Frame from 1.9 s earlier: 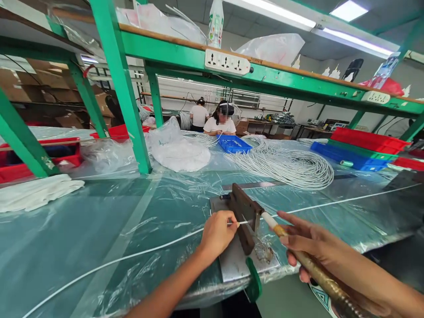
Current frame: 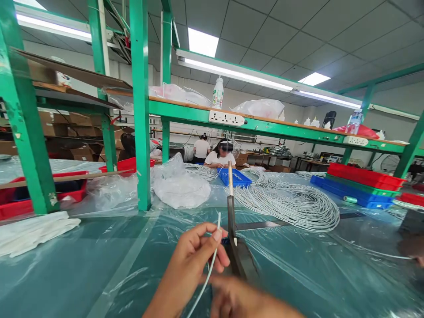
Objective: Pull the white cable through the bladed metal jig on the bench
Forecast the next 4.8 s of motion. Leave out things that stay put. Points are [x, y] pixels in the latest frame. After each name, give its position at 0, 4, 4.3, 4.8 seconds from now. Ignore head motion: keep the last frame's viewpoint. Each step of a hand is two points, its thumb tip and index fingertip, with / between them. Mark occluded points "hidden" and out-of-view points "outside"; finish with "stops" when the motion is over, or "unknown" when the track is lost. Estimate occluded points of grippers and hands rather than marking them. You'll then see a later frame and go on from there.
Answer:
white cable: [212, 263] hidden hidden [239, 284]

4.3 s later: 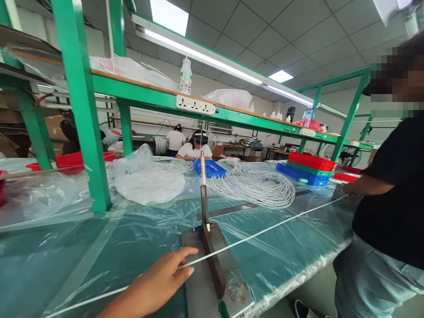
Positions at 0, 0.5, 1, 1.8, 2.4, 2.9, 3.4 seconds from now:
white cable: hidden [208, 269] [159, 277] [205, 266] [208, 264] [209, 264] [137, 288]
cutter lever with blade and wooden handle: [203, 185] [203, 185] [203, 185] [204, 186] [239, 253] [242, 261] [236, 244]
left hand: [191, 266]/[196, 252] [202, 267]/[207, 273] [198, 267]/[204, 278] [197, 270]/[201, 281] [199, 267]/[204, 276] [201, 267]/[208, 271] [194, 265]/[199, 272]

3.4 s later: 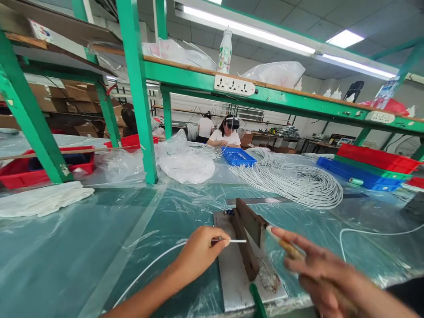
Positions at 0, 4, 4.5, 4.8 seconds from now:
white cable: [182, 245] [227, 229] [172, 239] [181, 250]
cutter lever with blade and wooden handle: [273, 231] [236, 173] stops
right hand: [291, 252]/[276, 233] [235, 219]/[230, 223] [165, 235]/[146, 241] [158, 242]/[149, 267]

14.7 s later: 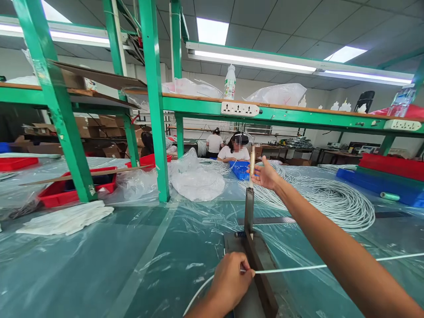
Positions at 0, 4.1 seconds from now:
white cable: [257, 272] [346, 266]
right hand: [262, 157]/[250, 167] outside/[423, 209]

